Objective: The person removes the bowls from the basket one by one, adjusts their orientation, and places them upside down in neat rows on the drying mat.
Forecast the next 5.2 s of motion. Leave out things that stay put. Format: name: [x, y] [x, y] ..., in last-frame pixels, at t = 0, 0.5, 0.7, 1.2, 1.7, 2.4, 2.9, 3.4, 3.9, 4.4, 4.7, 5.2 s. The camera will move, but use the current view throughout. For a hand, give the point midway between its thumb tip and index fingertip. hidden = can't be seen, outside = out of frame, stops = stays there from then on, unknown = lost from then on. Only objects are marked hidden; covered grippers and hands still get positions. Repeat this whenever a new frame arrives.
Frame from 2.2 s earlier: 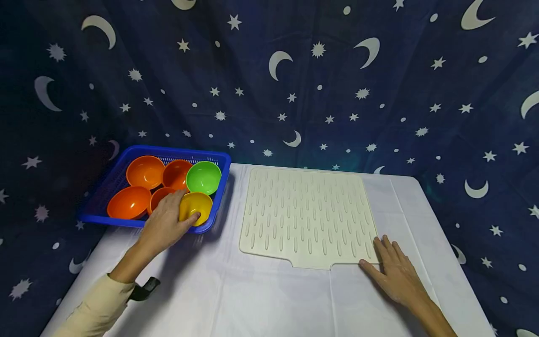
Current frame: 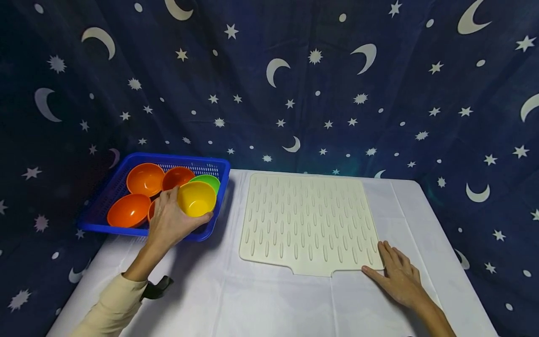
yellow plastic bowl: [197, 199] [204, 195] [208, 197] [220, 198] [232, 200] [246, 204] [264, 207] [281, 208] [294, 212] [302, 213] [310, 214] [319, 214]
left hand: [194, 200] [202, 196] [207, 196] [220, 197] [231, 199] [245, 204] [263, 206] [280, 207] [293, 211] [303, 212] [309, 212] [320, 212]

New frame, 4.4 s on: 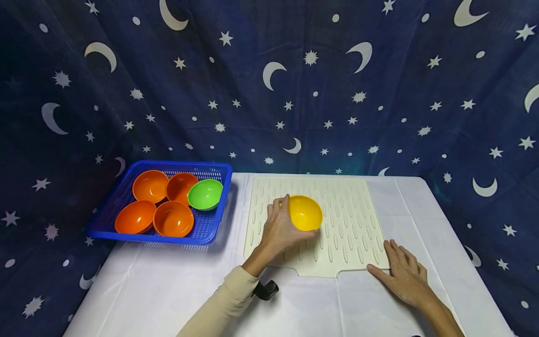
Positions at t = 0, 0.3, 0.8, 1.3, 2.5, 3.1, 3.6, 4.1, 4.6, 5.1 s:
yellow plastic bowl: [304, 213] [311, 214] [321, 214] [334, 207] [349, 195] [353, 184] [350, 195] stops
left hand: [304, 213] [311, 212] [322, 212] [334, 205] [344, 193] [345, 197] [348, 211] [352, 217] [352, 216] [341, 213]
right hand: [382, 254] [381, 253] [381, 247] [366, 215] [369, 192] [373, 192] [367, 204] [366, 205] [371, 206] [375, 225]

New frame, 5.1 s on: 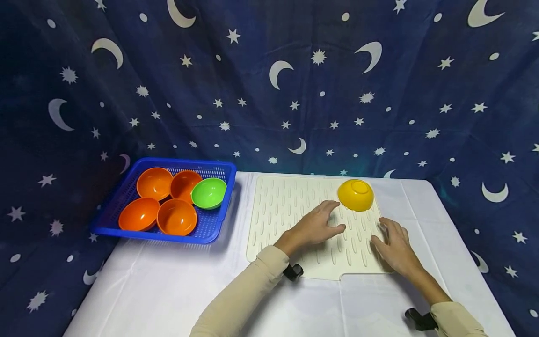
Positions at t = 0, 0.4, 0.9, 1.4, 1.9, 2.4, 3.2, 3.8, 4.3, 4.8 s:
left hand: [346, 216] [339, 222] [309, 226] [274, 229] [243, 225] [217, 211] [185, 193] [178, 205] [181, 215] [185, 213]
right hand: [381, 228] [377, 244] [382, 255] stops

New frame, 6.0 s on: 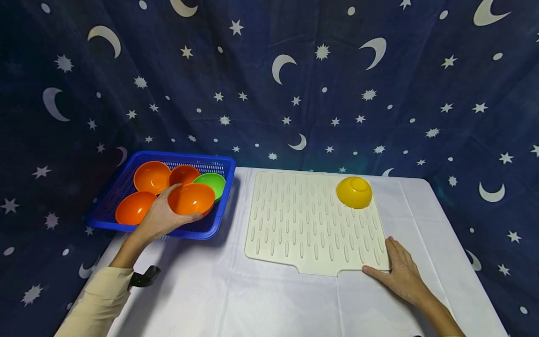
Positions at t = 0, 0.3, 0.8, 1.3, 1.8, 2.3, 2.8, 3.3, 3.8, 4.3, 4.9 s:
orange plastic bowl: [191, 201] [199, 201] [204, 201] [219, 204] [239, 208] [268, 219] [288, 226] [297, 218] [306, 207] [316, 195] [319, 190]
left hand: [189, 199] [196, 199] [203, 199] [218, 203] [237, 205] [267, 218] [287, 226] [296, 218] [300, 204] [307, 201] [310, 200]
right hand: [380, 253] [380, 253] [380, 254] [380, 253] [375, 245] [332, 248] [312, 240] [318, 227] [327, 212] [332, 205] [334, 200]

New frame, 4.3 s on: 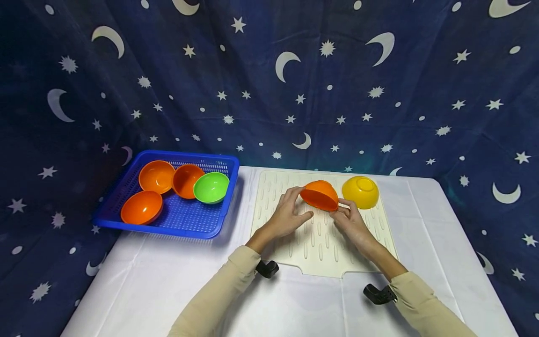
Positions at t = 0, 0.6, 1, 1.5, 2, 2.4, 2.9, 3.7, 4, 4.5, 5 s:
left hand: [311, 201] [315, 200] [313, 200] [314, 201] [314, 204] [310, 212] [302, 219] [266, 212] [250, 209] [189, 179] [150, 195]
right hand: [337, 206] [339, 200] [334, 203] [329, 204] [332, 207] [335, 221] [343, 253] [378, 256] [392, 258] stops

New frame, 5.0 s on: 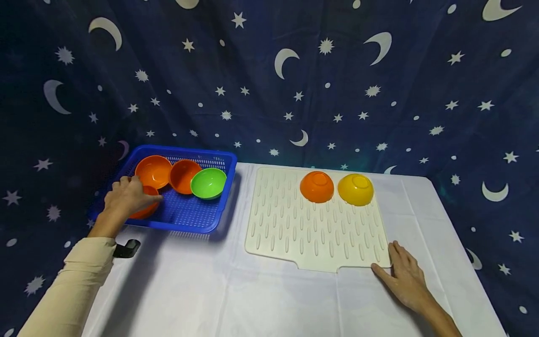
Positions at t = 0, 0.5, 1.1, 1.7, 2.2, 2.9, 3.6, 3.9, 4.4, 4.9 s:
orange plastic bowl: [141, 203] [143, 203] [149, 202] [152, 198] [157, 189] [177, 185] [226, 193] [240, 199] [266, 215] [272, 212]
left hand: [147, 190] [142, 198] [150, 199] [150, 194] [156, 189] [177, 184] [227, 188] [241, 194] [270, 213] [265, 205]
right hand: [386, 254] [385, 254] [386, 253] [384, 252] [384, 252] [376, 236] [329, 226] [305, 221] [286, 222] [293, 214]

